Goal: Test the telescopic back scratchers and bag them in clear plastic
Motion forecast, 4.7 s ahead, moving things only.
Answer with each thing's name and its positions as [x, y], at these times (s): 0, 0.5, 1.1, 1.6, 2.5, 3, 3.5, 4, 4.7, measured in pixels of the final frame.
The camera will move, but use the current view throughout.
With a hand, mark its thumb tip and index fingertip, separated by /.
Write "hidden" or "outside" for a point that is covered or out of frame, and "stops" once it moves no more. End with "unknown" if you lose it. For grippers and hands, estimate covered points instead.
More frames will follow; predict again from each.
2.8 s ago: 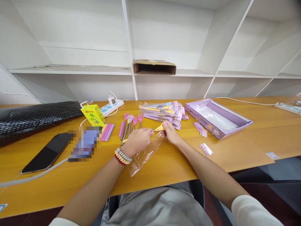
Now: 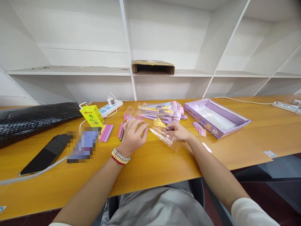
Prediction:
yellow telescopic back scratcher: [168, 128] [166, 125] [164, 126] [163, 131] [161, 130] [152, 129] [147, 127] [152, 125] [156, 129]
clear plastic bag: [155, 131] [153, 118] [144, 113] [122, 105] [137, 121] [139, 118] [136, 116] [146, 105] [161, 102]
left hand: [146, 130]/[149, 127] [162, 138]/[162, 135] [156, 132]/[153, 131] [145, 124]/[143, 124] [147, 125]/[147, 125] [142, 121]/[143, 118] [139, 120]/[139, 115] [151, 131]/[152, 125] [153, 133]/[156, 131]
right hand: [164, 134]/[166, 134] [162, 129]/[162, 129] [161, 128]/[162, 128] [161, 132]/[161, 134] [159, 131]/[159, 132] [153, 135]/[155, 126] [153, 137]/[153, 140] [153, 139]/[153, 130] [154, 138]/[157, 138]

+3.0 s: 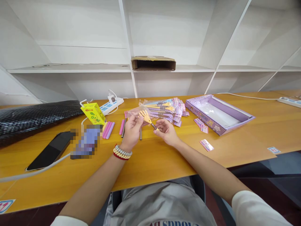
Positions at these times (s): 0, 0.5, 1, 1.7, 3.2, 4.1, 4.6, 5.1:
yellow telescopic back scratcher: [153, 126] [148, 124] [153, 122] [157, 126] [157, 124] [155, 123] [155, 123] [144, 121]
clear plastic bag: [139, 115] [137, 112] [147, 101] [162, 98] [158, 116] [154, 116] [155, 116] [140, 119]
left hand: [143, 118]/[144, 114] [140, 117]/[140, 112] [152, 128]/[153, 122] [154, 130]/[157, 128] [158, 139]/[155, 141] [157, 131]/[156, 131] [157, 132]/[155, 134] [147, 122]/[147, 122]
right hand: [154, 132]/[156, 123] [154, 134]/[154, 137] [154, 136]/[154, 127] [155, 135]/[158, 135] [157, 139]/[155, 130] [154, 136]/[156, 136] [155, 135]/[157, 137] [155, 141]/[152, 135]

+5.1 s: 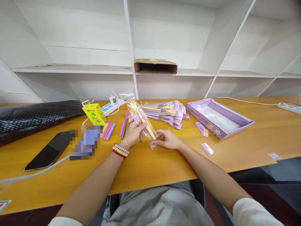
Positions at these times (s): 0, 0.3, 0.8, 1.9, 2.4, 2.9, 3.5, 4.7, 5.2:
yellow telescopic back scratcher: [145, 123] [144, 124] [144, 125] [145, 121] [150, 118] [150, 118] [154, 124] [153, 129] [154, 124]
clear plastic bag: [141, 121] [143, 124] [144, 127] [143, 118] [147, 113] [147, 113] [153, 121] [152, 127] [152, 123]
left hand: [148, 124]/[148, 124] [148, 124]/[147, 126] [146, 124]/[147, 126] [151, 124]/[150, 124] [156, 132]/[157, 123] [158, 138]/[158, 125] [158, 143]/[159, 138] [159, 140]/[157, 148] [159, 137]/[153, 146]
right hand: [155, 143]/[153, 137] [157, 143]/[154, 127] [157, 148]/[148, 134] [156, 137]/[157, 136] [156, 138]/[157, 135] [156, 137]/[158, 135] [156, 141]/[159, 146] [158, 136]/[158, 144] [159, 134]/[159, 143]

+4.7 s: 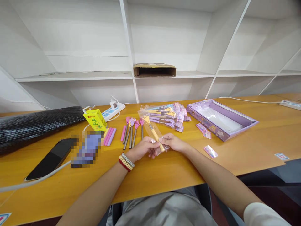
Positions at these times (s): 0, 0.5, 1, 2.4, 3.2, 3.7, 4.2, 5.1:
clear plastic bag: [153, 131] [153, 126] [153, 126] [152, 124] [153, 125] [158, 134] stops
left hand: [161, 144]/[159, 152] [161, 141]/[155, 150] [161, 141]/[156, 149] [162, 144]/[156, 152] [162, 145]/[155, 153] [161, 142]/[155, 148] [162, 151]/[163, 150] [151, 136]/[151, 135]
right hand: [160, 139]/[160, 148] [161, 138]/[161, 147] [161, 138]/[160, 146] [161, 142]/[166, 147] [161, 143]/[167, 148] [161, 140]/[167, 147] [163, 140]/[169, 141] [164, 133]/[167, 137]

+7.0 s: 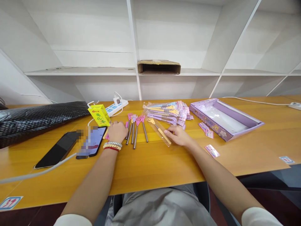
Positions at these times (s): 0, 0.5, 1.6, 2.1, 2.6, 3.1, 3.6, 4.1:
yellow telescopic back scratcher: [159, 130] [159, 130] [156, 141] [156, 142] [150, 142] [157, 140] [158, 141] [160, 142]
clear plastic bag: [159, 131] [159, 131] [157, 141] [157, 142] [149, 144] [155, 146] stops
small pink label card: [204, 127] [204, 127] [195, 125] [191, 126] [191, 125] [182, 119] [175, 120] [186, 116]
left hand: [126, 124]/[122, 126] [137, 125]/[135, 125] [162, 140]/[161, 138] [158, 138]/[148, 142] [152, 139]/[147, 141] [161, 141]/[156, 143] [162, 143]/[158, 143] [162, 143]/[157, 143]
right hand: [165, 132]/[170, 137] [172, 128]/[172, 130] [194, 124]/[195, 119] [191, 127]/[195, 125] [190, 127]/[194, 124] [183, 121]/[180, 121] [175, 125]/[176, 125] [182, 119]/[185, 118]

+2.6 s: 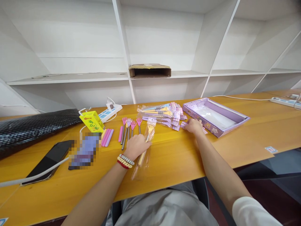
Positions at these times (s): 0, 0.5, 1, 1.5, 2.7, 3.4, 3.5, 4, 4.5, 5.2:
yellow telescopic back scratcher: [146, 145] [153, 143] [154, 144] stops
clear plastic bag: [145, 148] [151, 149] stops
small pink label card: [185, 125] [175, 120] [168, 121] [178, 117] [176, 120] [175, 122] [175, 122] [173, 123] stops
left hand: [148, 142]/[143, 145] [156, 143]/[152, 145] [158, 145]/[154, 145] stops
right hand: [184, 127]/[188, 124] [177, 122]/[174, 122] [170, 126]/[170, 126] [176, 120]/[179, 119] [177, 123]/[174, 120] [177, 124]/[175, 120] [176, 125]/[175, 118] [176, 125]/[174, 122] [175, 125]/[172, 122] [175, 123]/[172, 122]

